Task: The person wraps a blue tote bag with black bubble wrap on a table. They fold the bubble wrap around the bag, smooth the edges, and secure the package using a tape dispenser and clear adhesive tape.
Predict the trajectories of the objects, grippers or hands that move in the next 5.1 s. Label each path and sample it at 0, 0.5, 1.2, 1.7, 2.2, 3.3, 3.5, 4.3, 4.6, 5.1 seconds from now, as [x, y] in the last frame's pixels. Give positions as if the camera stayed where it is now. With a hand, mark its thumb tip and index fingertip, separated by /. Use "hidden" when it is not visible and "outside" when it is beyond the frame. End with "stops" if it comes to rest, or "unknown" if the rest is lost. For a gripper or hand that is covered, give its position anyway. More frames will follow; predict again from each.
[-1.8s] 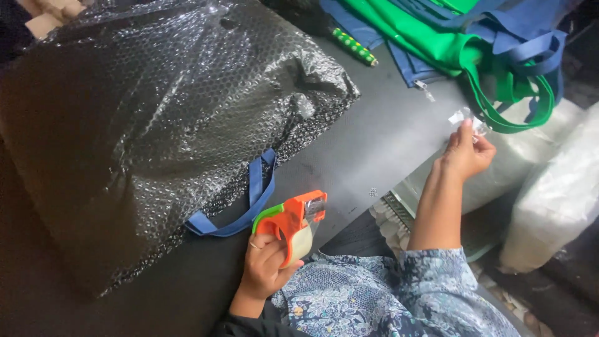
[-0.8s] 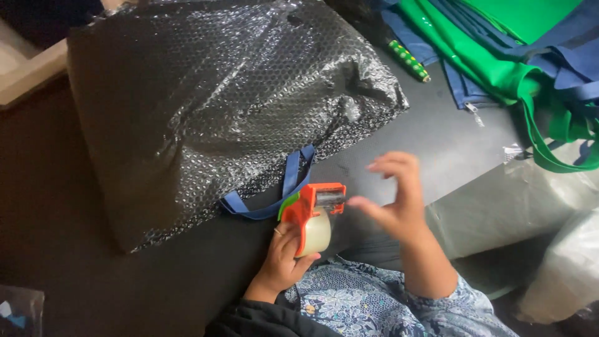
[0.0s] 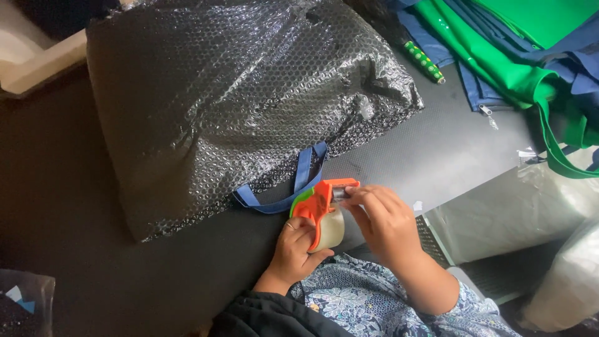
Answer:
orange and green tape dispenser: [321, 213] [323, 215] [333, 225] [337, 223] [340, 227] [335, 229] [335, 230] [329, 227] [326, 222] [324, 218]
piece of clear tape: hidden hidden hidden hidden [364, 190] [491, 168] [488, 170] [504, 172] stops
left hand: [334, 252]/[321, 243] [338, 255]/[321, 244] [343, 265]/[323, 250] [344, 260]/[332, 246] [346, 264]/[331, 248] [346, 263]/[333, 250] [346, 264]/[333, 251] [341, 264]/[328, 250] [340, 261]/[323, 247] [343, 256]/[323, 244]
right hand: [348, 203]/[352, 204] [350, 229]/[368, 219] [391, 214]/[404, 211] [353, 187]/[369, 176] [367, 186]/[385, 183] [494, 170]/[496, 187] [490, 169]/[491, 186] [353, 226]/[379, 195] [349, 215]/[358, 208] [346, 213]/[348, 222]

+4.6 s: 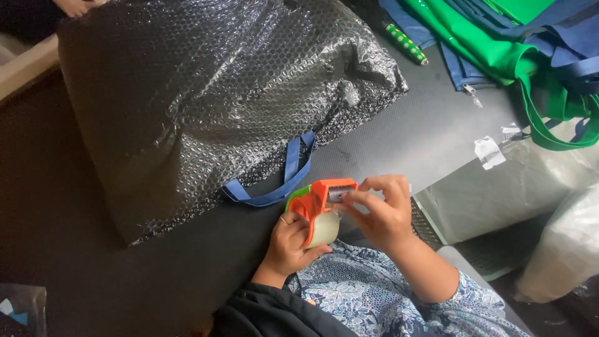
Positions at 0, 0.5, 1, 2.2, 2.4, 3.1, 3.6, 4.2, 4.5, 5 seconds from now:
piece of clear tape: hidden hidden hidden [343, 161] [336, 165] [447, 156] [479, 166] [454, 167] [460, 165] [460, 165]
left hand: [333, 249]/[316, 236] [336, 244]/[316, 234] [337, 247]/[319, 230] [328, 245]/[324, 222] [327, 248]/[316, 232] [325, 251]/[322, 230] [327, 253]/[323, 228] [327, 254]/[322, 230] [331, 253]/[324, 226] [332, 256]/[323, 231]
right hand: [339, 202]/[347, 195] [335, 200]/[338, 209] [339, 216]/[352, 221] [334, 156]/[354, 147] [329, 168]/[347, 165] [447, 152]/[459, 165] [476, 165]/[482, 182] [453, 164]/[453, 181] [450, 171]/[478, 182] [337, 200]/[376, 174]

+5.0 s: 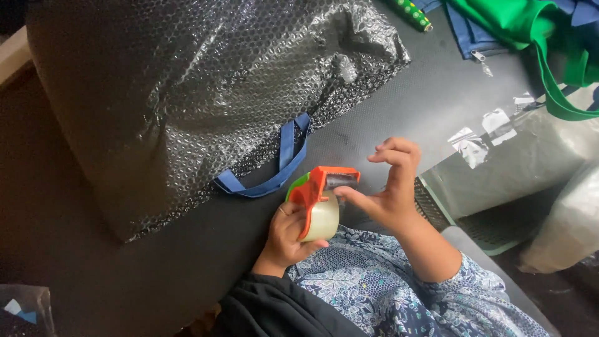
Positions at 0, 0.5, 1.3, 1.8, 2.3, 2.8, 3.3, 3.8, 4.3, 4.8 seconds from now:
piece of clear tape: hidden hidden hidden hidden hidden [350, 162] [342, 164] [446, 156] [435, 160] [442, 159]
left hand: [333, 247]/[323, 220] [332, 244]/[315, 226] [336, 241]/[317, 228] [338, 244]/[321, 223] [332, 247]/[311, 231] [336, 246]/[311, 235] [332, 247]/[313, 236] [335, 246]/[322, 227] [332, 245]/[323, 222] [332, 243]/[321, 211]
right hand: [336, 188]/[378, 158] [336, 186]/[343, 180] [342, 191]/[344, 194] [348, 207]/[361, 212] [370, 184]/[388, 181] [343, 158]/[344, 147] [345, 157]/[355, 151] [449, 155]/[464, 163] [434, 157]/[448, 169] [380, 179]/[419, 169]

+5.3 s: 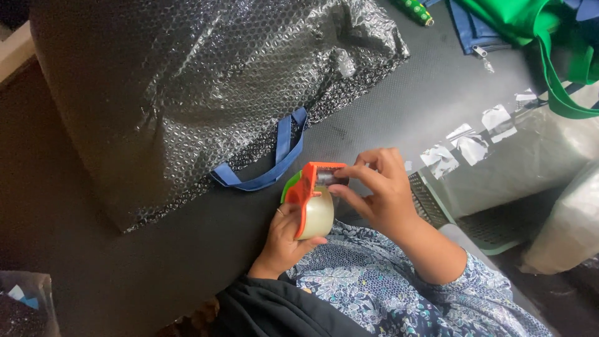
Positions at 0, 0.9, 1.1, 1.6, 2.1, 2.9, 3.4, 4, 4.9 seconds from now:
piece of clear tape: hidden hidden hidden [346, 146] [332, 154] [360, 160] [412, 173] [405, 172] [395, 172]
left hand: [326, 243]/[316, 215] [333, 250]/[320, 218] [327, 248]/[316, 226] [321, 237]/[311, 226] [323, 238]/[310, 229] [320, 243]/[314, 224] stops
right hand: [331, 184]/[340, 173] [336, 212]/[347, 214] [345, 222]/[358, 222] [350, 141]/[366, 140] [329, 157]/[348, 151] [358, 161]/[369, 152] [419, 175]/[434, 131] [407, 172]/[426, 136] [333, 184]/[336, 191]

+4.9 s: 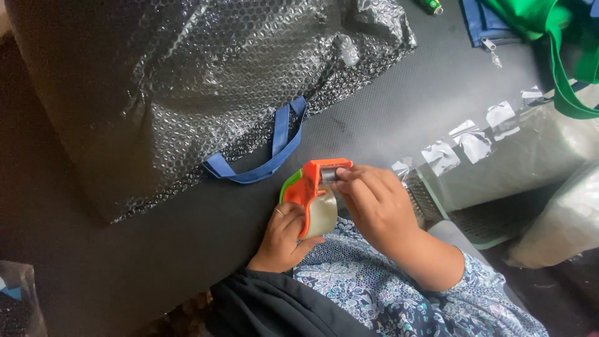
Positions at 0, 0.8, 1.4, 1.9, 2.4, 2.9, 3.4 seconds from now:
piece of clear tape: hidden hidden [350, 152] [337, 159] [369, 157] [376, 190] [375, 190]
left hand: [327, 240]/[314, 226] [333, 244]/[313, 220] [322, 244]/[303, 230] [323, 246]/[307, 233] [319, 247]/[303, 233] stops
right hand: [336, 183]/[339, 190] [336, 227]/[349, 231] [353, 145]/[369, 142] [331, 163]/[343, 158] [374, 161]/[378, 153] [384, 193]/[381, 175] [380, 187]/[378, 162]

